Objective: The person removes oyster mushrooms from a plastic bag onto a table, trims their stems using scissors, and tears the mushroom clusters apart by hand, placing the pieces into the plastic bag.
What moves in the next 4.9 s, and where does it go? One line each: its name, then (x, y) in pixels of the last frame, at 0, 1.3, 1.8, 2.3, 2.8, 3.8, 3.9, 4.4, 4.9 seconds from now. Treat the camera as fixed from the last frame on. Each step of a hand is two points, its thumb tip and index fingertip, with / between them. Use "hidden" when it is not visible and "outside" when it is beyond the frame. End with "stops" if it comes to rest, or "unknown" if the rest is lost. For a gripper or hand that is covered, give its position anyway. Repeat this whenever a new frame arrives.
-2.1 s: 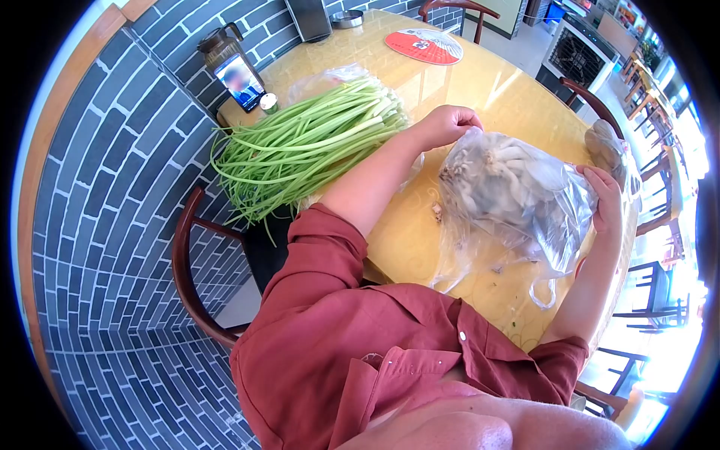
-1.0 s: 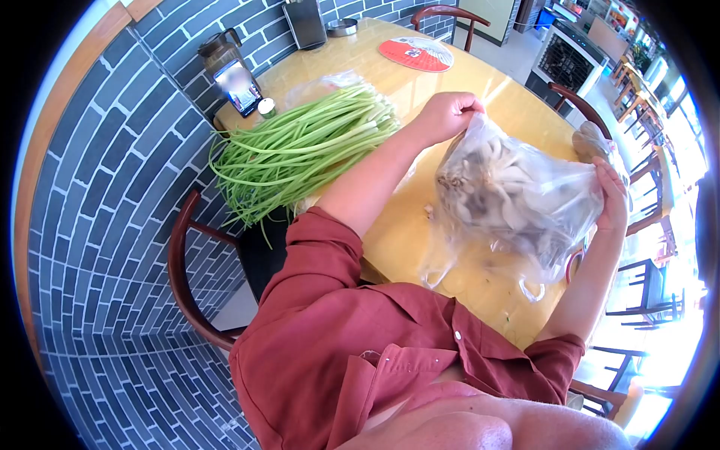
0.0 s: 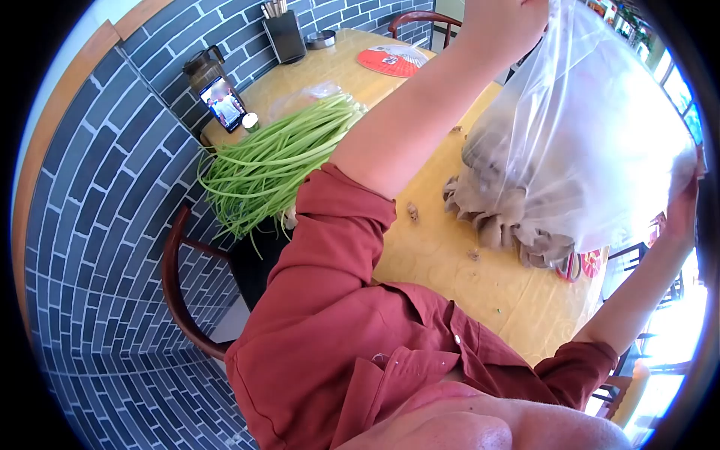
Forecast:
clear plastic bag with red print: (579, 135) (518, 113) (519, 76) (528, 60) (527, 49) (525, 86) (518, 96) (493, 124) (485, 126)
long-lobed oyster mushroom cluster: (497, 219) (492, 201) stops
large oyster mushroom cluster: (544, 242) (519, 223) stops
left hand: outside (421, 36)/(422, 32) (470, 133)/(485, 114) (492, 90)/(496, 91) (460, 55)/(469, 54) (478, 125)/(491, 92) (473, 121)/(482, 100) (482, 111)/(482, 103) (488, 118)/(487, 107)

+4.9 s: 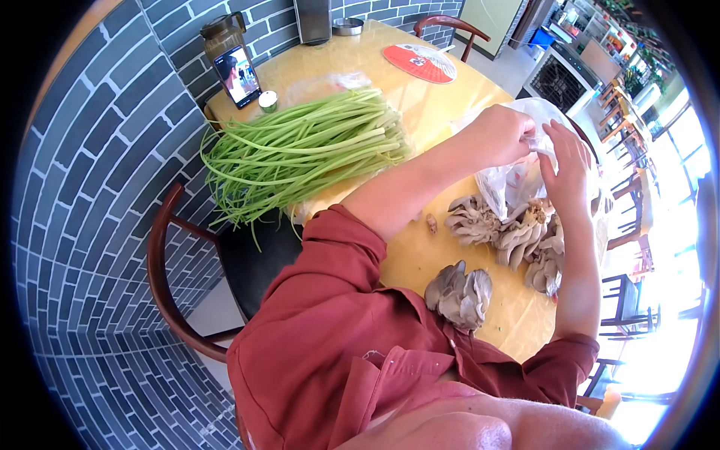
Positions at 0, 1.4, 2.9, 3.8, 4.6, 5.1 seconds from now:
clear plastic bag with red print: (523, 155) (541, 127) (477, 140) (486, 149) (492, 137) (492, 137)
small single oyster mushroom: (416, 211) (416, 211) (416, 211) (422, 219) (530, 187) (528, 174)
left hand: (528, 148)/(528, 136) (455, 47)/(469, 44) (453, 131)/(466, 126) (473, 154)/(489, 144) (530, 197)/(537, 190) (530, 194)/(537, 189)
right hand: (541, 154)/(548, 124) (618, 174)/(610, 160) (479, 200)/(472, 185) (436, 218)/(434, 209) (541, 206)/(545, 203) (552, 225)/(548, 220)

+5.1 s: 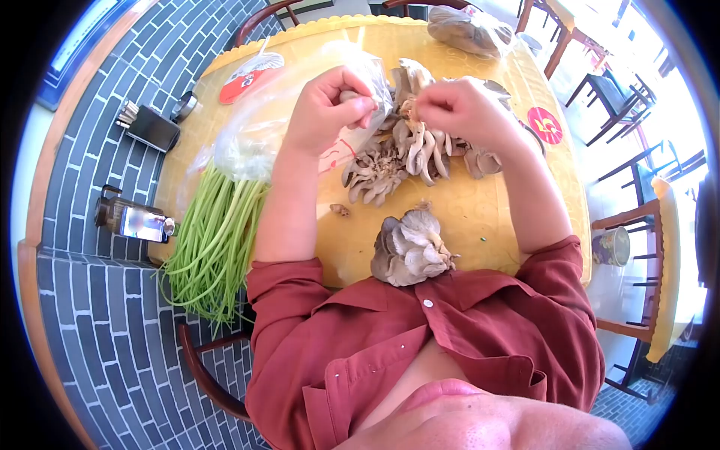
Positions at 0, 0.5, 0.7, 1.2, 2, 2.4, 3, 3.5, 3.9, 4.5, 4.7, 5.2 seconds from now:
clear plastic bag with red print: (287, 112) (287, 112) (287, 112) (287, 112) (287, 112) (310, 107) (296, 93) (299, 101) stops
long-lobed oyster mushroom cluster: (421, 129) (421, 129) (421, 129) (421, 129) (421, 129) (421, 129) (421, 129) (421, 129) (421, 129) (425, 129) (426, 115) (456, 44)
small single oyster mushroom: (353, 101) (388, 117) (391, 109) (396, 109) (367, 114) (313, 135) hidden hidden hidden hidden hidden hidden
left hand: (374, 115)/(376, 103) (388, 131)/(396, 105) (392, 126)/(391, 101) (394, 124)/(395, 112) (365, 128)/(365, 119) (315, 129)/(306, 113) (345, 110)/(320, 89) (353, 119)/(334, 113) (404, 237)/(425, 199) (360, 162)/(362, 135) (366, 165)/(366, 131) (399, 179)/(394, 141)
right hand: (424, 118)/(419, 116) (407, 124)/(407, 110) (403, 121)/(400, 111) (402, 121)/(398, 115) (397, 127)/(397, 107) (417, 133)/(408, 114) (448, 134)/(434, 108) (494, 146)/(490, 105) (471, 151)/(440, 133) (440, 121)/(419, 110) (440, 104)/(421, 89) (481, 22)/(473, 9)

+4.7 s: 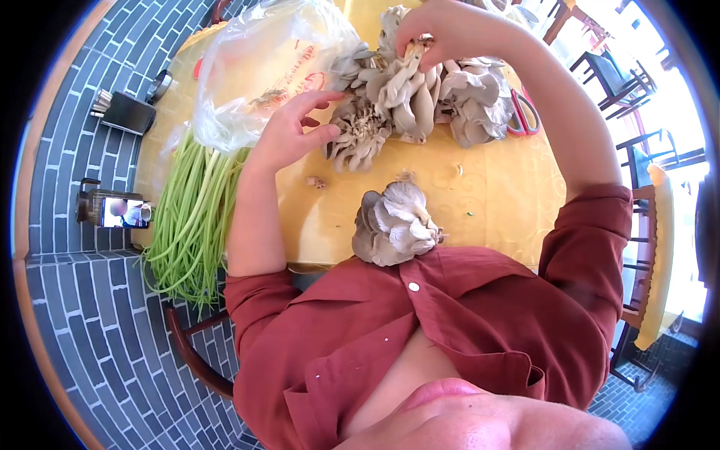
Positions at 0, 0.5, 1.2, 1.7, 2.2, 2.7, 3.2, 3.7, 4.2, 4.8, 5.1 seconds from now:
red-handled scissors: (520, 110) (520, 110) (520, 110) (521, 115) (529, 105) (544, 109) (579, 136) (601, 156) (506, 161) (486, 176) (482, 179)
round oyster mushroom cluster: (396, 223) (396, 223) (419, 239) (383, 248) (373, 227) (427, 222) (427, 222) (433, 195) (391, 154) (393, 169) (387, 175)
long-lobed oyster mushroom cluster: (407, 79) (444, 5) (459, 26) (466, 37) stops
left hand: (339, 134)/(341, 98) (377, 149)/(371, 107) (414, 255)/(450, 223) (418, 232)/(408, 210) (411, 221)/(403, 203) (432, 165)/(434, 153) (397, 230)/(439, 213) (416, 221)/(450, 186) (345, 128)/(387, 111) (342, 131)/(388, 133) (371, 151)/(388, 139)
right hand: (422, 67)/(401, 51) outside (501, 59)/(501, 38) (515, 117)/(516, 96) (541, 115)/(534, 94) (550, 104)/(538, 91) (566, 103)/(553, 93) (575, 134)/(560, 106) (485, 188)/(492, 142) (476, 210)/(473, 159) (472, 202)/(467, 165)

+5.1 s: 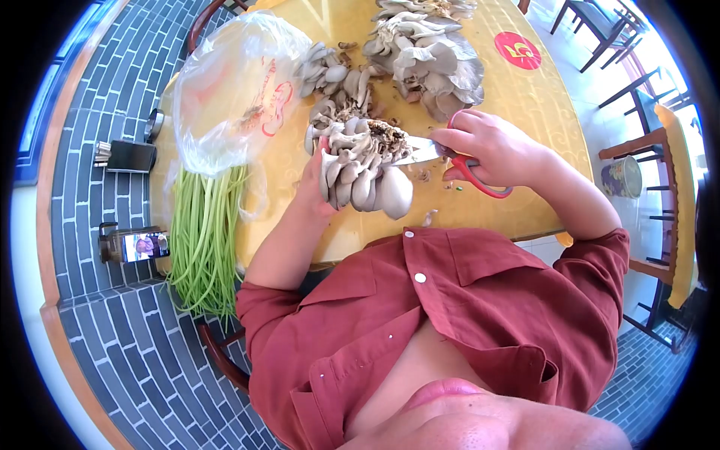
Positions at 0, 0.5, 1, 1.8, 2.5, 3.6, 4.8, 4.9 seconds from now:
red-handled scissors: (443, 152) (446, 150) (440, 147) (444, 146) (444, 154) (429, 151) (445, 130) (445, 135)
round oyster mushroom cluster: (363, 166) (366, 154) (364, 158) (371, 161) (385, 162) (378, 151) (394, 189) (394, 189)
left hand: (340, 146)/(361, 130) (292, 130)/(365, 124) (327, 161)/(359, 120) (334, 176)/(365, 124) (355, 180)/(375, 122) (347, 151)/(353, 114) (388, 197)/(398, 150) (389, 199)/(399, 152)
right hand: (452, 177)/(437, 139) (458, 166)/(440, 136) (457, 162)/(439, 133) (463, 154)/(442, 130) (453, 164)/(440, 140) (442, 170)/(432, 142) (449, 154)/(441, 124) (448, 157)/(441, 127)

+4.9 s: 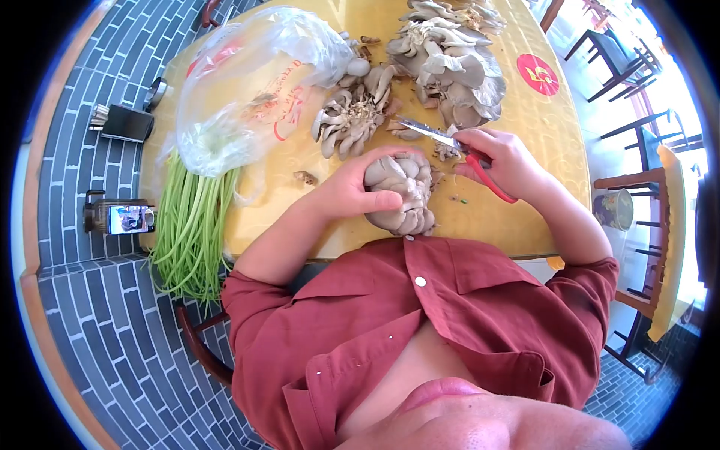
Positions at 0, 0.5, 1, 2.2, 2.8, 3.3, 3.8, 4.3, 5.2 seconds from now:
red-handled scissors: (464, 147) (461, 148) (457, 151) (454, 159) (462, 143) (472, 132) (476, 132) (475, 136) (465, 128)
round oyster mushroom cluster: (401, 193) (384, 189) stops
fan-shaped oyster mushroom cluster: (352, 116) (352, 116) (356, 112) (380, 114) (360, 100) (376, 120) (382, 130) (387, 131) (364, 121)
left hand: (400, 204)/(413, 157) (341, 156)/(344, 126) (317, 88)/(329, 93) (374, 91)/(366, 79) (325, 87)/(338, 73) (346, 96)/(360, 82) (361, 99)/(367, 87) (374, 102)/(376, 88) (347, 91)/(354, 79)
right hand: (460, 169)/(458, 138) (462, 169)/(457, 139) (462, 171)/(455, 139) (461, 178)/(453, 148) (467, 162)/(462, 131) (487, 144)/(476, 117) (497, 141)/(485, 118) (495, 146)/(477, 121) (487, 142)/(481, 126)

